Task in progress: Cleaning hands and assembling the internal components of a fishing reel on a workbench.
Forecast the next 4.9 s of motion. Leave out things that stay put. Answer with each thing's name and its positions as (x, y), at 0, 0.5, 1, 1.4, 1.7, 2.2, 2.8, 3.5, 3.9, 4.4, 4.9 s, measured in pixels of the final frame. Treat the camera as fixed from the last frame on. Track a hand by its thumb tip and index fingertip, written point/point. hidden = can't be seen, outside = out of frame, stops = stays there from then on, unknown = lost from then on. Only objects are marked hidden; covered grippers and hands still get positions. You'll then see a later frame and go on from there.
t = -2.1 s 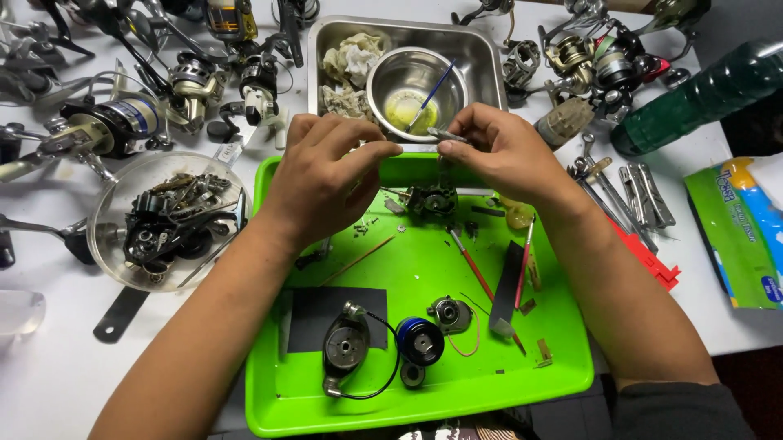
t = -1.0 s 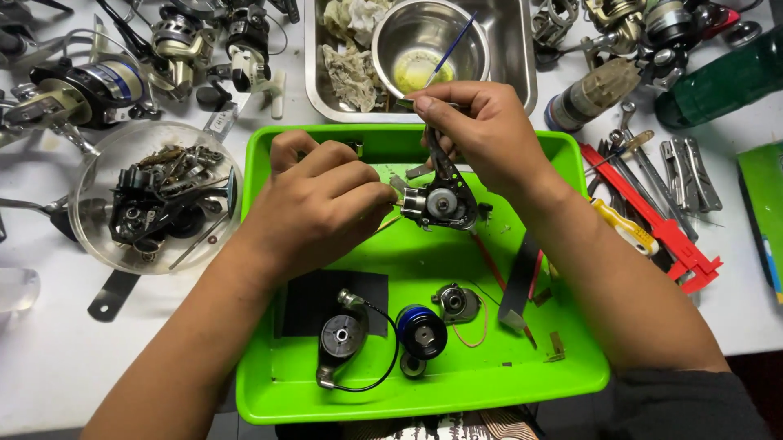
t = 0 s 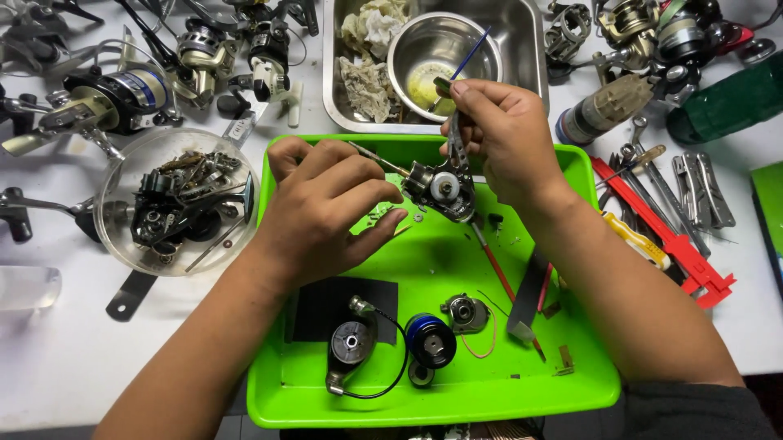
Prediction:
open fishing reel body: (447, 178) (443, 170) (455, 160) (463, 146) (463, 145) (457, 161) (454, 195) (449, 200) stops
left hand: (407, 207)/(389, 200) (411, 204)/(397, 204) (389, 186)/(381, 194) (346, 121)/(337, 121) (353, 75)/(323, 86) (330, 96)/(365, 34) (401, 198)/(398, 194) (405, 201)/(397, 202) stops
right hand: (454, 87)/(445, 101) (458, 83)/(447, 93) (479, 73)/(464, 78) (501, 58)/(485, 62) (504, 59)/(485, 62) (488, 68)/(471, 66) (440, 108)/(426, 110) (431, 115)/(417, 123) stops

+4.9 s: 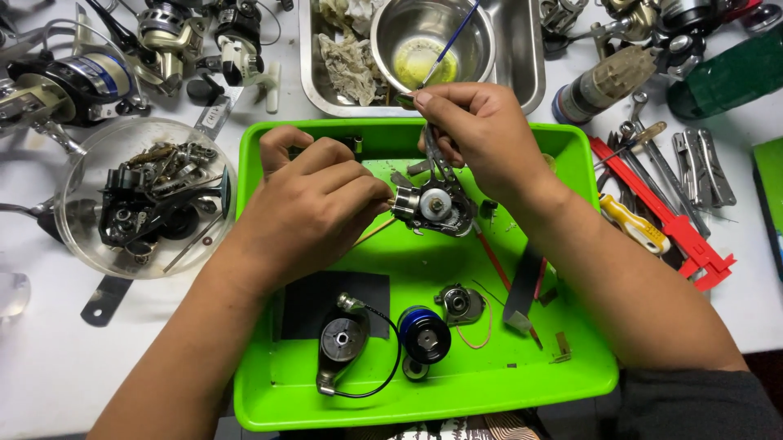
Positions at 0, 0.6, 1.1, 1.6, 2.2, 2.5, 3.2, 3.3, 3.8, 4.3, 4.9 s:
left hand: (388, 192)/(378, 198) (388, 203)/(374, 201) (384, 205)/(363, 203) (390, 200)/(362, 203) (380, 189)/(371, 205) (387, 208)/(379, 199) (378, 188)/(365, 205) (385, 209)/(376, 196) (383, 202)/(367, 203) (383, 192)/(368, 201) (380, 203)/(372, 193)
right hand: (417, 98)/(405, 111) (413, 105)/(404, 114) (416, 101)/(404, 101) stops

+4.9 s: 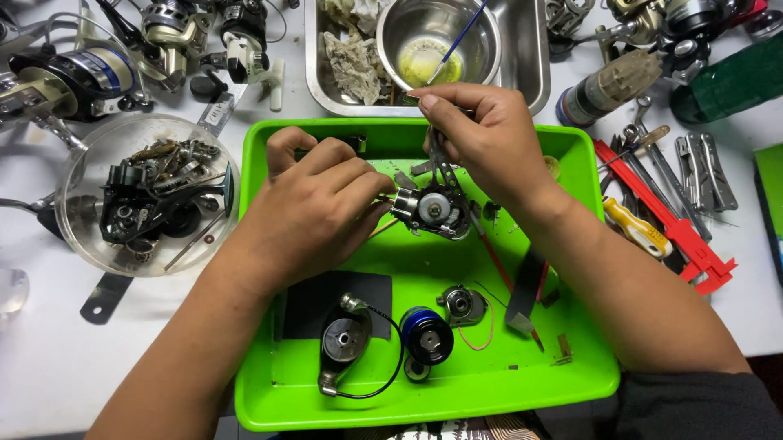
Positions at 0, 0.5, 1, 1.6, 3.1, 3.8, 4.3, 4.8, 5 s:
left hand: (385, 203)/(378, 193) (387, 194)/(376, 201) (382, 184)/(371, 204) (382, 182)/(371, 200) (383, 190)/(363, 202) (383, 191)/(372, 197) (385, 194)/(372, 199) (383, 195)/(373, 199) (381, 206)/(379, 191)
right hand: (423, 102)/(408, 97) (422, 101)/(406, 101) (422, 102)/(406, 101) (422, 105)/(407, 96) (427, 111)/(407, 90) (424, 97)/(407, 111) stops

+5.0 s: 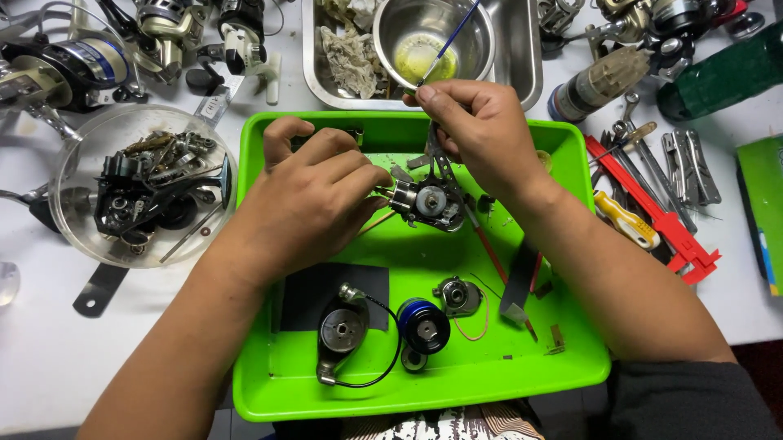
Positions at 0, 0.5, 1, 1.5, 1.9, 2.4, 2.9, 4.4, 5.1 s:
left hand: (378, 198)/(376, 183) (378, 181)/(373, 190) (386, 181)/(374, 190) (387, 186)/(374, 190) (388, 188)/(375, 190) (381, 182)/(378, 191) (385, 187)/(375, 189) (392, 187)/(375, 188) (382, 178)/(377, 186)

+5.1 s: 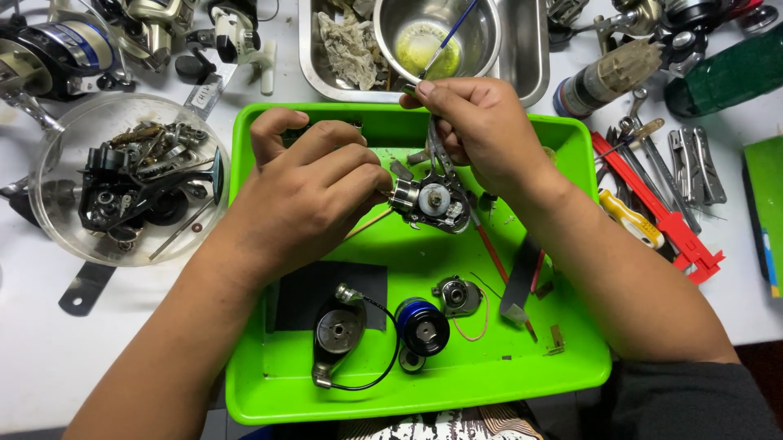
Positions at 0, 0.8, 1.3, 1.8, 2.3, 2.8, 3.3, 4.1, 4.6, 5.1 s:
open fishing reel body: (434, 189) (434, 190) (431, 191) (431, 191) (429, 192) (435, 190) (434, 191) (431, 190) (419, 178) (404, 148)
left hand: (382, 175)/(377, 184) (386, 190)/(376, 186) (383, 183)/(372, 191) (382, 197)/(377, 186) (382, 186)/(367, 194) (375, 173)/(375, 188) (384, 201)/(377, 184) (381, 209)/(379, 178) (389, 219)/(389, 172) (378, 194)/(376, 150)
right hand: (422, 88)/(403, 105) (423, 88)/(405, 105) (419, 90)/(403, 107) (419, 89)/(403, 106) (416, 92)/(403, 109) (417, 91)/(401, 107) (416, 91)/(400, 109) (415, 85)/(399, 101) (393, 72)/(379, 77) unknown

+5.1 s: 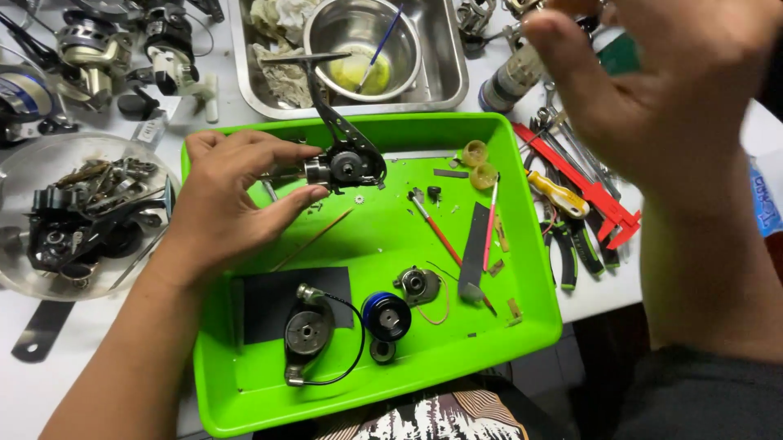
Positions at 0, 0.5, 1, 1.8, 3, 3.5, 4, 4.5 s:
open fishing reel body: (343, 154) (331, 138) (331, 138) (337, 147) stops
pink-handled small brush: (491, 225) (491, 225) (508, 223) (549, 145) (593, 112) (408, 118) (394, 121) (390, 125)
left hand: (325, 198)/(317, 159) (315, 182)/(303, 145) (315, 182)/(302, 144) (317, 191)/(307, 152) (324, 190)/(314, 152) stops

